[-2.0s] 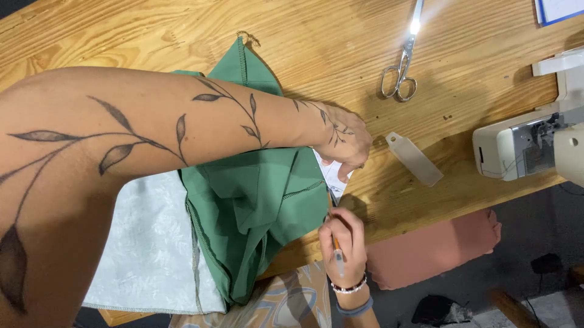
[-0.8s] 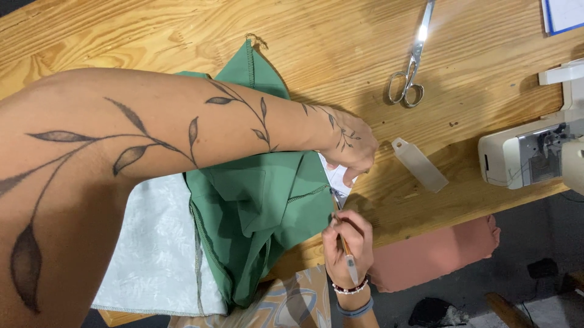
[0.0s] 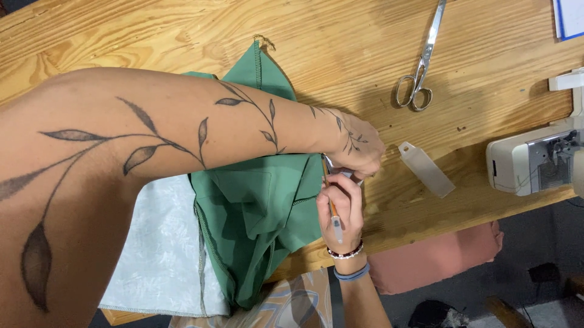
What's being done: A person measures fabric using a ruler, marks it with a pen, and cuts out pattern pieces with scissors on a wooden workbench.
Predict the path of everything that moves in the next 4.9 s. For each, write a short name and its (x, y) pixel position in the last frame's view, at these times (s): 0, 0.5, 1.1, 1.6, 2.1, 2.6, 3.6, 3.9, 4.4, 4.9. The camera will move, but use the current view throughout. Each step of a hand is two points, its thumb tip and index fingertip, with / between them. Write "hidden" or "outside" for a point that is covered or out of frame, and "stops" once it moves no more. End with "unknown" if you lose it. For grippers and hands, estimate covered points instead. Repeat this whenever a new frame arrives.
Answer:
orange and clear pen: (333, 210) hidden hidden (252, 168) (237, 139) (187, 180) (112, 239) (117, 238) (115, 239) (81, 281)
white paper triangle template: (341, 170) (341, 170) (370, 171) (225, 164) (205, 142) outside (109, 257) (119, 255) (118, 253) (93, 297)
green and pale grey sewn fabric: (212, 220) (212, 220) (212, 220) (158, 219) (71, 252) outside (120, 249) (106, 274) (73, 314) (66, 308)
long steel ruler: hidden (159, 168) (89, 182) (138, 200) stops
left hand: (345, 178)/(344, 174) (342, 114)/(357, 112) (105, 185)/(102, 167) (209, 234)/(167, 206) (130, 283)/(121, 258) (63, 302)/(52, 289) (152, 287)/(164, 277) (122, 300)/(135, 297) (125, 295)/(100, 289) (134, 314)/(107, 302)
right hand: (326, 187)/(323, 190) (390, 220)/(388, 214) (366, 182)/(396, 169) (250, 172)/(268, 179) (229, 150)/(248, 153) outside/(64, 311) (119, 242)/(116, 223) (120, 243)/(119, 224) (119, 250)/(122, 227) (87, 280)/(82, 277)

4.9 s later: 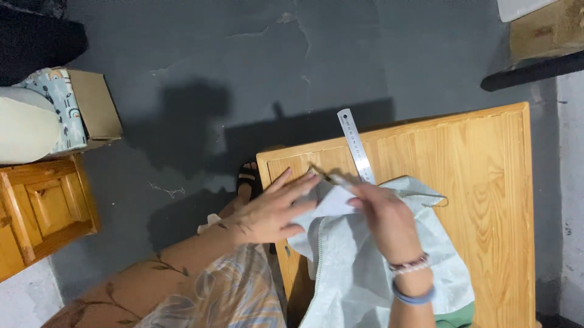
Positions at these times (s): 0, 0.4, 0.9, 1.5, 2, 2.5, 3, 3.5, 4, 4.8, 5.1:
orange and clear pen: (345, 184) (324, 174) (365, 209) (307, 212) (307, 211) (308, 211) (306, 212) (313, 211) stops
white paper triangle template: (334, 201) (315, 184) (328, 188) (328, 188) (325, 184) (324, 184) (326, 183) (330, 186) stops
left hand: (304, 228)/(322, 208) (302, 197)/(306, 192) (304, 201)/(317, 194) (297, 201)/(310, 191) (296, 198)/(311, 190) (297, 195)/(308, 188) (303, 196)/(310, 187) (308, 194)/(310, 186) (303, 193)/(317, 191) (305, 195)/(325, 190) (311, 178)/(318, 172)
right hand: (350, 198)/(350, 189) (322, 182)/(328, 181) (371, 207)/(369, 196) (306, 200)/(331, 186) (301, 201)/(331, 189) (302, 201)/(329, 190) (300, 200)/(336, 191) (288, 206)/(347, 190) (286, 207)/(357, 192) (285, 207)/(340, 187) (287, 205)/(339, 187)

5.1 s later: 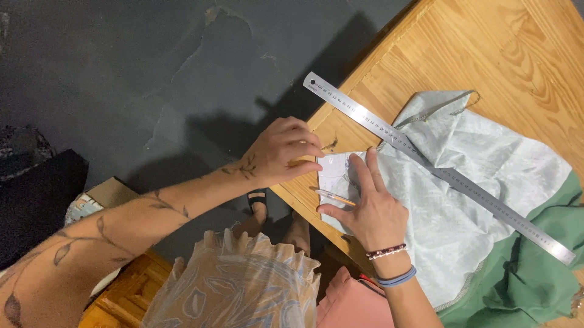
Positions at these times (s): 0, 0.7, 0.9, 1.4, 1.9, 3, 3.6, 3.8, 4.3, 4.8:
left hand: (320, 169)/(322, 160) (316, 196)/(327, 183) (316, 196)/(327, 183) (316, 194)/(328, 183) (321, 187)/(330, 181) (330, 182)/(339, 168) stops

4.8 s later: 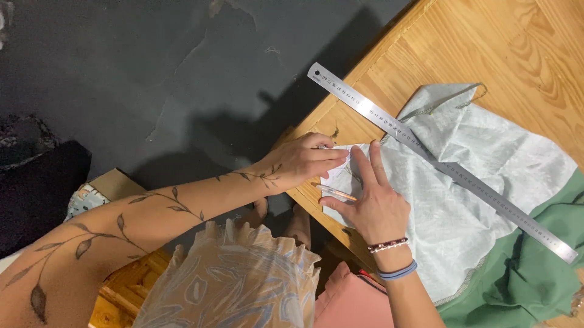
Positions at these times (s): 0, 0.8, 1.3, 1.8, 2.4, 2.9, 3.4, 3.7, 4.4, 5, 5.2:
orange and clear pen: (341, 193) (341, 194) (342, 194) (366, 192) (393, 185) (383, 180) (377, 183) (371, 192) (364, 204) (349, 225) (402, 233)
left hand: (327, 175)/(337, 162) (325, 178)/(334, 165) (326, 175)/(336, 163) (340, 174)/(341, 162) (340, 167)/(337, 166) (343, 157)/(343, 163) (343, 155)/(347, 159) (341, 154)/(343, 159) (338, 156)/(344, 159) (332, 168)/(344, 159) (330, 169)/(344, 156)
right hand: (315, 202)/(355, 150) (315, 202)/(355, 150) (315, 202)/(356, 150) (358, 183)/(378, 155) (379, 167)/(382, 171) (374, 164)/(373, 166) (369, 164)/(369, 167) (360, 174)/(357, 179) (350, 187)/(348, 192) (331, 207)/(333, 211) (371, 205)/(374, 210)

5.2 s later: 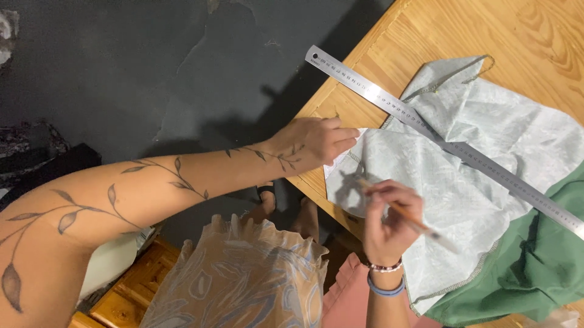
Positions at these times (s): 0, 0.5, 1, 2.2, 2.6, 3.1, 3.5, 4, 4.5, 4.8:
orange and clear pen: (408, 217) (422, 209) (534, 206) outside stops
white paper triangle template: (346, 149) (314, 134) (396, 120) (522, 15) stops
green and pale grey sewn fabric: (497, 197) (497, 197) (497, 197) (497, 197) (505, 186) (489, 204) (500, 201) (503, 199) (474, 191) (490, 183)
left hand: (332, 158)/(345, 144) (307, 151)/(314, 133) (388, 119)/(396, 112) (493, 38)/(501, 29) (453, 78)/(460, 63) (478, 92)/(451, 92) (452, 128)/(423, 120) (464, 103)/(458, 103) (392, 94)/(394, 81) (408, 80)/(397, 90)
right hand: (374, 191)/(378, 195) (402, 192)/(408, 192) (513, 171)/(499, 165) (545, 103)/(558, 90) (480, 120)/(480, 120) (489, 116)/(479, 127) (487, 118)/(484, 131) (540, 144)/(531, 151) (488, 120)/(478, 121) (472, 111)/(496, 117)

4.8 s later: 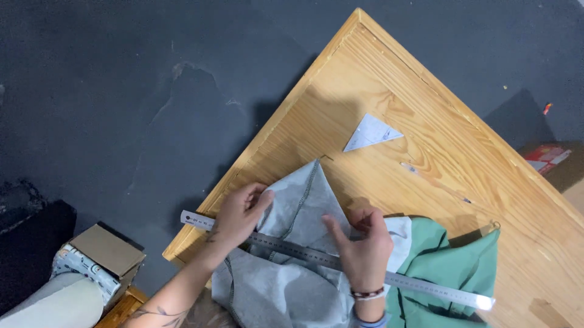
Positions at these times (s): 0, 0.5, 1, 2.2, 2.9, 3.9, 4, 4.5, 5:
white paper triangle template: (370, 132) (370, 132) (370, 132) (370, 128) (306, 170) stops
green and pale grey sewn fabric: (365, 273) (363, 272) (359, 276) (351, 278) stops
left hand: (273, 192)/(274, 194) (272, 199)/(270, 192) (266, 188)/(263, 192) (294, 187)/(311, 176) (307, 215)/(312, 186) (298, 211)/(308, 183) (299, 212)/(308, 183) (298, 212)/(308, 182) (291, 214)/(309, 183)
right hand: (334, 215)/(353, 220) (354, 220)/(351, 211) (353, 222)/(350, 226) (365, 147)/(388, 120) (315, 183)/(322, 182) (314, 191)/(314, 175) (314, 191)/(314, 175) (311, 195)/(313, 175) (310, 198)/(317, 176)

